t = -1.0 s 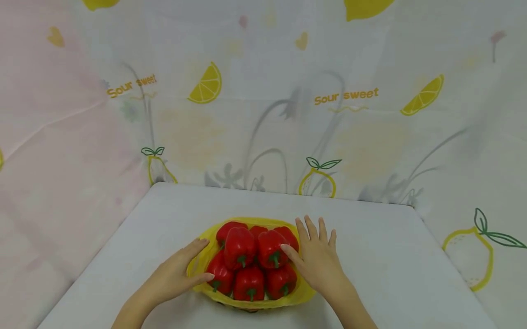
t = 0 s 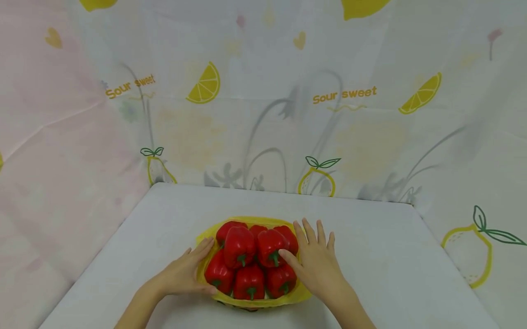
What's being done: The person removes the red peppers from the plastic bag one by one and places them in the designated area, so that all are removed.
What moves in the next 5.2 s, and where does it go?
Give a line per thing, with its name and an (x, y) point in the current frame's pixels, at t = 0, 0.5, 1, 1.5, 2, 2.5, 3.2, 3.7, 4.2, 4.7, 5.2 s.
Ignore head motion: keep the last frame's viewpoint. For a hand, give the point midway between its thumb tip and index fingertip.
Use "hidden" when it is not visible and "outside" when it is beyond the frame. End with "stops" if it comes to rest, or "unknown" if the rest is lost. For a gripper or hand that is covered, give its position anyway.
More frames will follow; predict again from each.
red bell pepper: (273, 248) (273, 248) (273, 248) (271, 247) (270, 244) (272, 245) (288, 236) (307, 230) (322, 227) (334, 227) (336, 224)

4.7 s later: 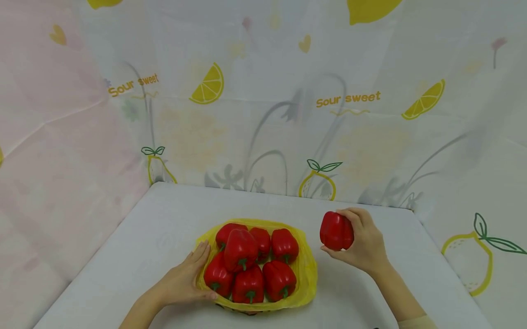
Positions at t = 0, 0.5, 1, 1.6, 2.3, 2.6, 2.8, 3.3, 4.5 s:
red bell pepper: (337, 231) (337, 228) (330, 230) (327, 225) stops
right hand: (329, 229) (329, 228) (320, 230) (319, 227) (316, 223) (316, 223) (312, 225) (294, 226) (252, 246)

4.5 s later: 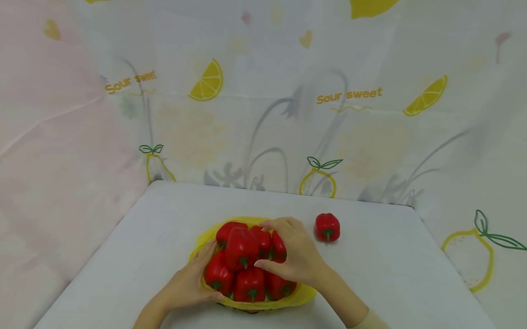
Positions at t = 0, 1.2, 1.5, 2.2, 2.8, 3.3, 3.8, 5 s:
red bell pepper: (242, 249) (241, 246) (241, 247) (249, 247) (268, 241) (289, 235) (304, 233) (341, 231)
right hand: (253, 245) (229, 242) (228, 245) (236, 247) (255, 241) (275, 234) (291, 232) (332, 230)

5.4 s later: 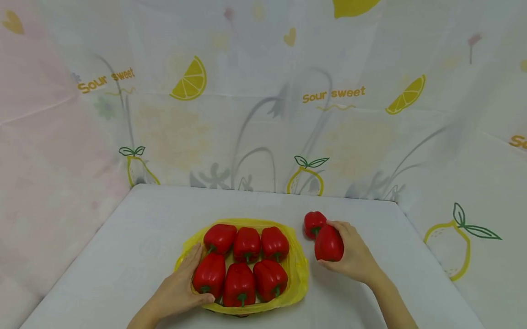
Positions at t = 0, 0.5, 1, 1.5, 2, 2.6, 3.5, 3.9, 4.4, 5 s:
red bell pepper: (329, 244) (322, 256) (319, 256) (318, 250) stops
red bell pepper: (270, 280) (270, 280) (270, 280) (270, 280) (270, 280) (270, 280) (266, 279) (265, 280) (270, 272) (284, 262)
right hand: (319, 242) (311, 255) (308, 257) (306, 251) (306, 249) (278, 259) (251, 283) (251, 285) (258, 274) (272, 265)

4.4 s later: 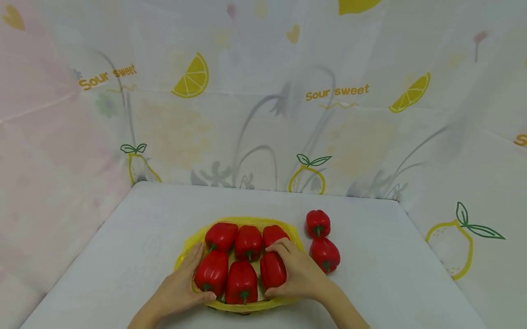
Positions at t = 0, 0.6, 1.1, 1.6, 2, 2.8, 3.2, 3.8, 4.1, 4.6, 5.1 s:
red bell pepper: (273, 271) (287, 261) (294, 260) (305, 253) (315, 252) (335, 260) (333, 284) (327, 288) stops
right hand: (261, 273) (275, 264) (282, 263) (294, 255) (304, 254) (324, 263) (319, 287) (312, 292) (316, 288) (311, 275) (295, 271)

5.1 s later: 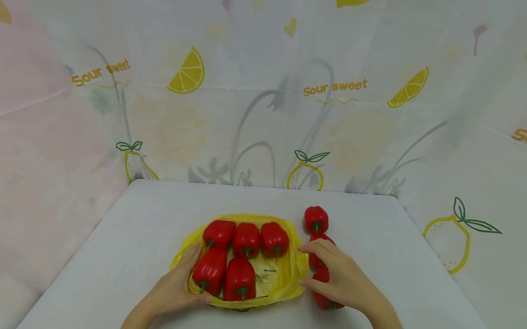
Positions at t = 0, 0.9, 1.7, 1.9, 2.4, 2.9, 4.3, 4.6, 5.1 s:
red bell pepper: (240, 279) (240, 279) (235, 278) (235, 278) (248, 272) (284, 255) (353, 242) (366, 237) (357, 227)
right hand: (294, 268) (244, 274) (221, 280) (222, 281) (235, 272) (270, 253) (342, 241) (355, 235) (348, 225)

